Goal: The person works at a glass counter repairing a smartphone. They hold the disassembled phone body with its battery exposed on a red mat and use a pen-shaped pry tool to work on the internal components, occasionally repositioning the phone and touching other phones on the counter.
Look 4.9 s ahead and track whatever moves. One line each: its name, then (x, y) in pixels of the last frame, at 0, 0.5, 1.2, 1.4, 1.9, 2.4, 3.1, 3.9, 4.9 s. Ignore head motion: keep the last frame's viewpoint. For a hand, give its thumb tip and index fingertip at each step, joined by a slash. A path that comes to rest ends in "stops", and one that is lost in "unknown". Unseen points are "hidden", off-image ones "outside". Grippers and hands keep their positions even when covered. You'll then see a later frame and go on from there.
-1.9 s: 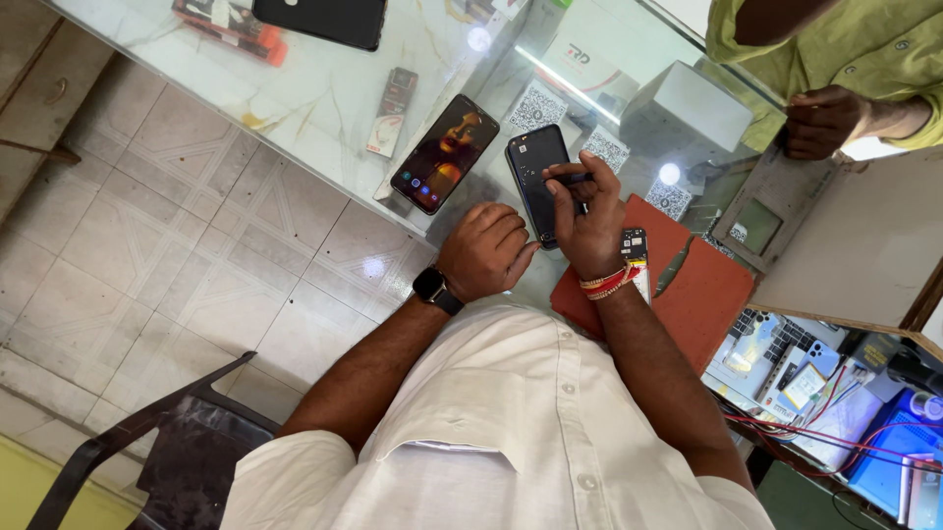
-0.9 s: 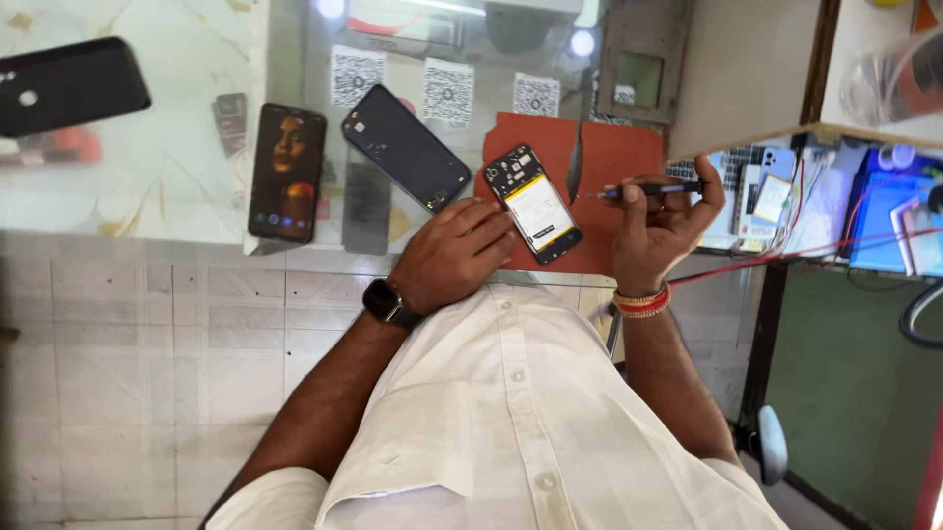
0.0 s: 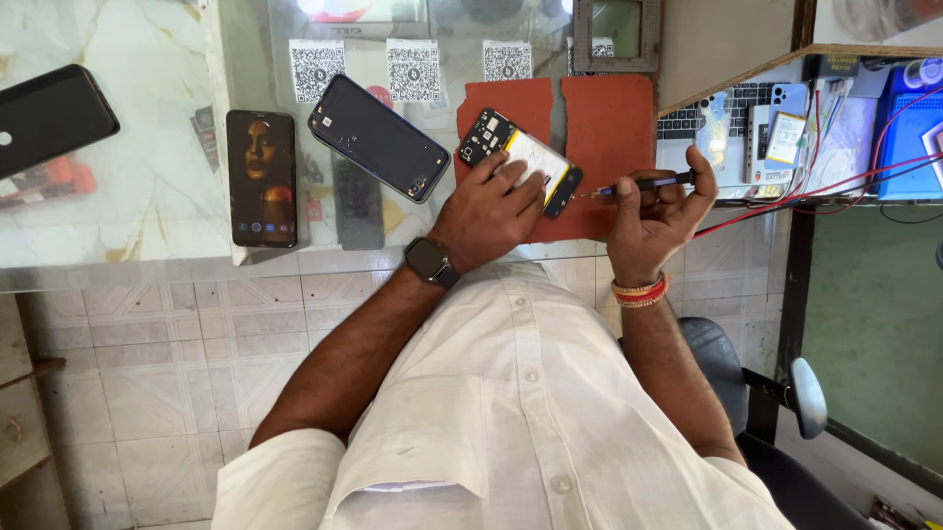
opened phone body with exposed battery: (520, 162) (521, 146) stops
dark pen-shaped screwdriver tool: (642, 185) (640, 173) (636, 176) (635, 174) (629, 172) (620, 179) (609, 175) stops
left hand: (529, 210)/(537, 192) (543, 200)/(553, 184) (548, 208)/(558, 190) (547, 207)/(557, 188) (544, 206)/(556, 183) (545, 207)/(557, 185) (550, 207)/(560, 183) (557, 200)/(566, 177) (547, 208)/(558, 184)
right hand: (625, 178)/(690, 156) (619, 165)/(686, 137) (614, 170)/(683, 139) (614, 165)/(681, 135) (605, 163)/(673, 132) (592, 171)/(652, 142) (603, 168)/(625, 144) (590, 164)/(612, 133) (593, 180)/(621, 128)

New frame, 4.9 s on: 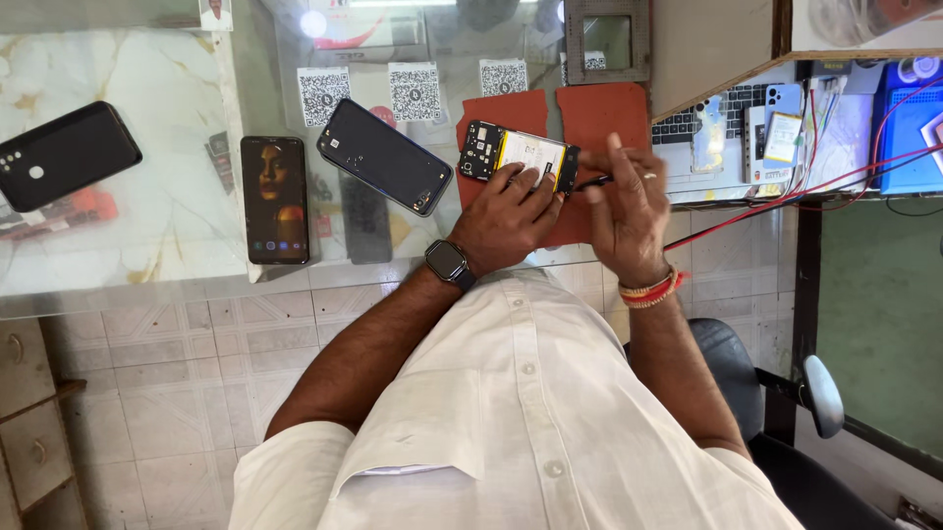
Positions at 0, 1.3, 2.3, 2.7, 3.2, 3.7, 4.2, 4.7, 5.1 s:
dark pen-shaped screwdriver tool: (601, 181) (540, 161) (400, 137) (550, 137) (638, 184) (630, 183) (629, 178) (637, 175) (635, 173)
left hand: (546, 216)/(555, 193) (406, 224)/(393, 201) (419, 220)/(402, 200) (416, 227)/(402, 208) (439, 502)/(513, 468) outside/(491, 528) outside outside outside
right hand: (588, 188)/(611, 137) (529, 162)/(554, 130) (393, 148)/(392, 97) (526, 146)/(587, 91) (616, 180)/(687, 152) (607, 180)/(676, 148) (606, 175)/(674, 142) (618, 168)/(688, 141) (615, 165)/(686, 138)

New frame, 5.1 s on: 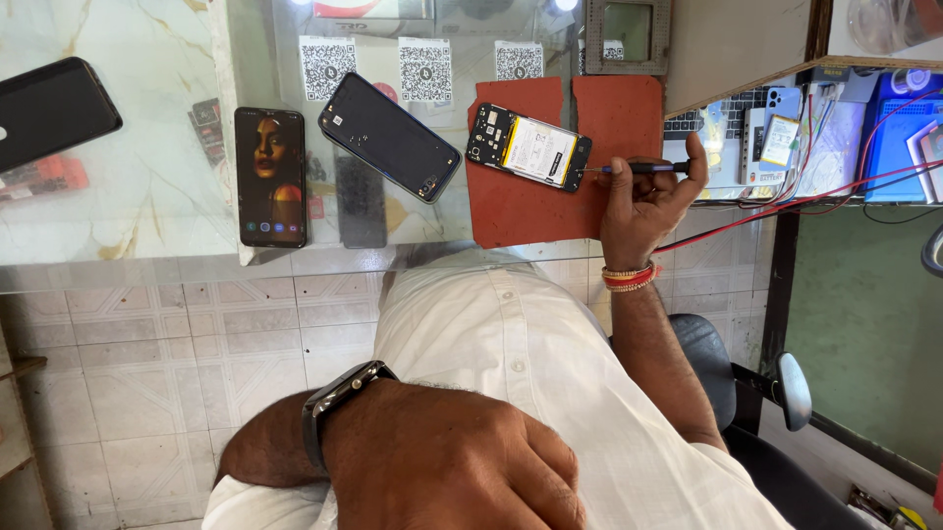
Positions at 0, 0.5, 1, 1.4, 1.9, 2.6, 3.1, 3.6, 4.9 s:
dark pen-shaped screwdriver tool: (639, 168) (625, 168) (615, 160) (620, 155) (613, 159) (617, 146) (545, 116) (397, 103) (650, 156)
left hand: outside outside outside/(486, 528) (417, 231)/(391, 204) (391, 206)/(382, 206) (397, 183)/(359, 149) (410, 162)/(321, 75) (369, 149)/(338, 109) (451, 211)/(445, 183)
right hand: (619, 159)/(693, 135) (606, 162)/(661, 133) (599, 159)/(637, 113) (598, 159)/(631, 111) (601, 159)/(632, 110) (593, 146)/(618, 108) (527, 128)/(573, 69) (387, 110)/(385, 49) (630, 148)/(703, 121)

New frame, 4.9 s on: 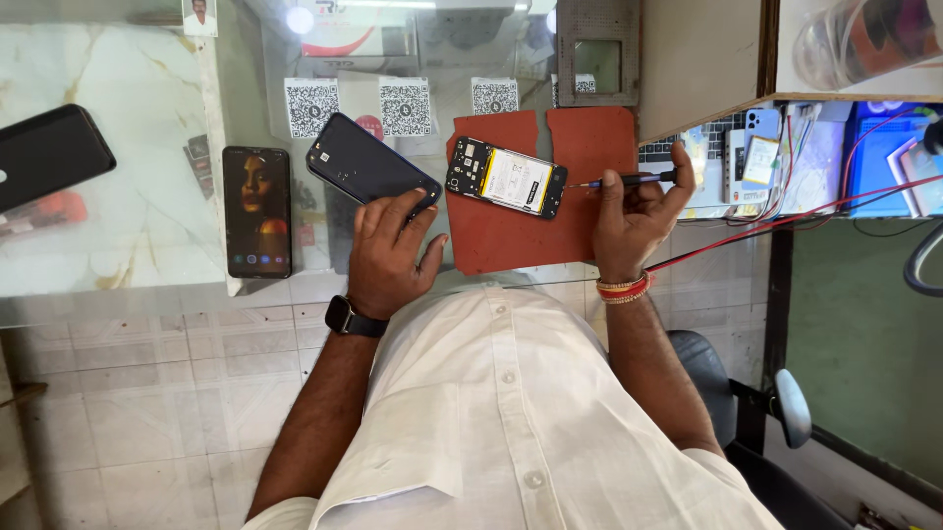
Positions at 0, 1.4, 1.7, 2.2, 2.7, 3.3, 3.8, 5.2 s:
dark pen-shaped screwdriver tool: (631, 180) (615, 184) (605, 184) (590, 176) (604, 175) (602, 177) (607, 179) (568, 161)
left hand: (439, 237)/(432, 210) (438, 234)/(430, 205) (438, 234)/(430, 203) (440, 233)/(432, 203) (440, 232)/(431, 204) (438, 231)/(429, 205) (422, 240)/(412, 216) (432, 212)/(386, 181)
right hand: (612, 172)/(679, 146) (593, 178)/(649, 153) (581, 180)/(630, 149) (598, 166)/(615, 119) (583, 174)/(614, 131) (578, 181)/(610, 139) (575, 176)/(609, 136) (550, 164)/(597, 120)

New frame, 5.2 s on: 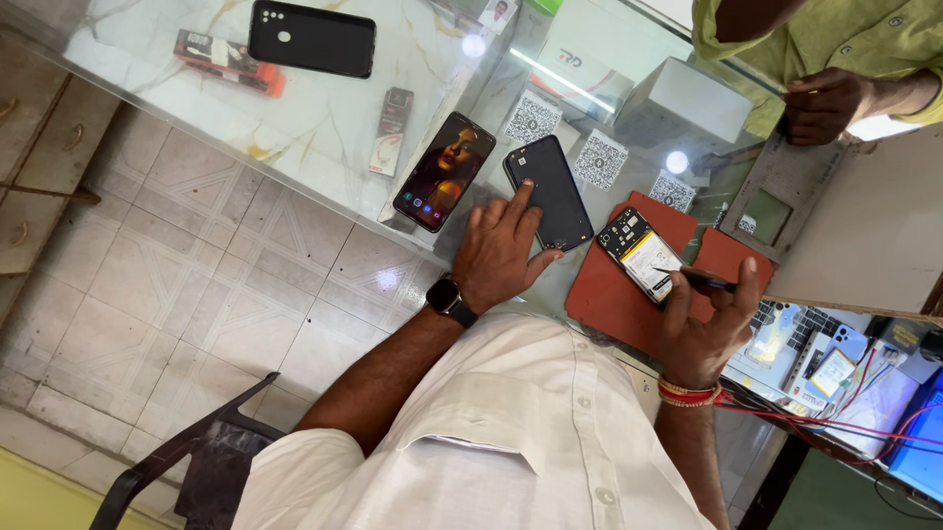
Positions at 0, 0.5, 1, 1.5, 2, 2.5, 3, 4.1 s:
dark pen-shaped screwdriver tool: (701, 280) (696, 271) (638, 244) (612, 224) (568, 184) (560, 179) (605, 184) (650, 222)
left hand: (557, 255)/(535, 211) (547, 259)/(536, 231) (553, 262)/(541, 227) (552, 275)/(544, 252) (552, 272)/(542, 257) (551, 272)/(543, 255) (540, 247)/(533, 229) (565, 209)/(579, 214)
right hand: (680, 274)/(751, 263) (672, 265)/(746, 254) (612, 237)/(675, 215) (595, 221)/(646, 193) (555, 188)/(589, 152) (549, 183)/(579, 148) (587, 190)/(644, 158) (625, 220)/(704, 194)

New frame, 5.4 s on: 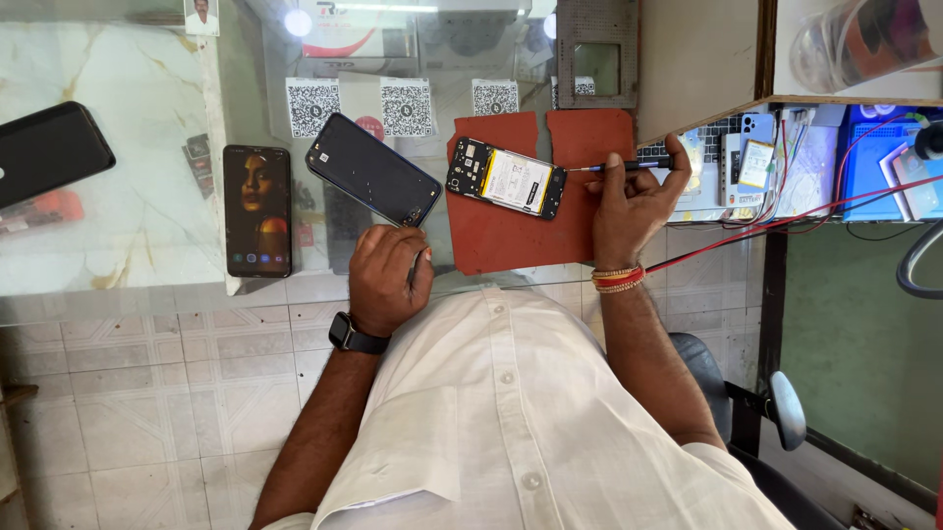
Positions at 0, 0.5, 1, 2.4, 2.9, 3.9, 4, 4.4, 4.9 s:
dark pen-shaped screwdriver tool: (628, 165) (629, 166) (624, 165) (604, 153) (607, 152) (587, 153) (591, 154) (577, 193) (573, 189)
left hand: (424, 250)/(421, 245) (425, 250)/(423, 247) (426, 249)/(423, 245) (424, 252)/(420, 254) (399, 262)/(392, 261) (432, 224)/(436, 223) (449, 209)/(453, 209) (486, 190)/(499, 191) (488, 185)/(499, 188)
right hand: (613, 157)/(669, 135) (614, 158)/(673, 136) (610, 158)/(673, 133) (573, 154)/(611, 108) (591, 141)/(625, 107) (572, 166)/(597, 117) (570, 155)/(609, 107) (547, 204)/(622, 165) (546, 196)/(615, 161)

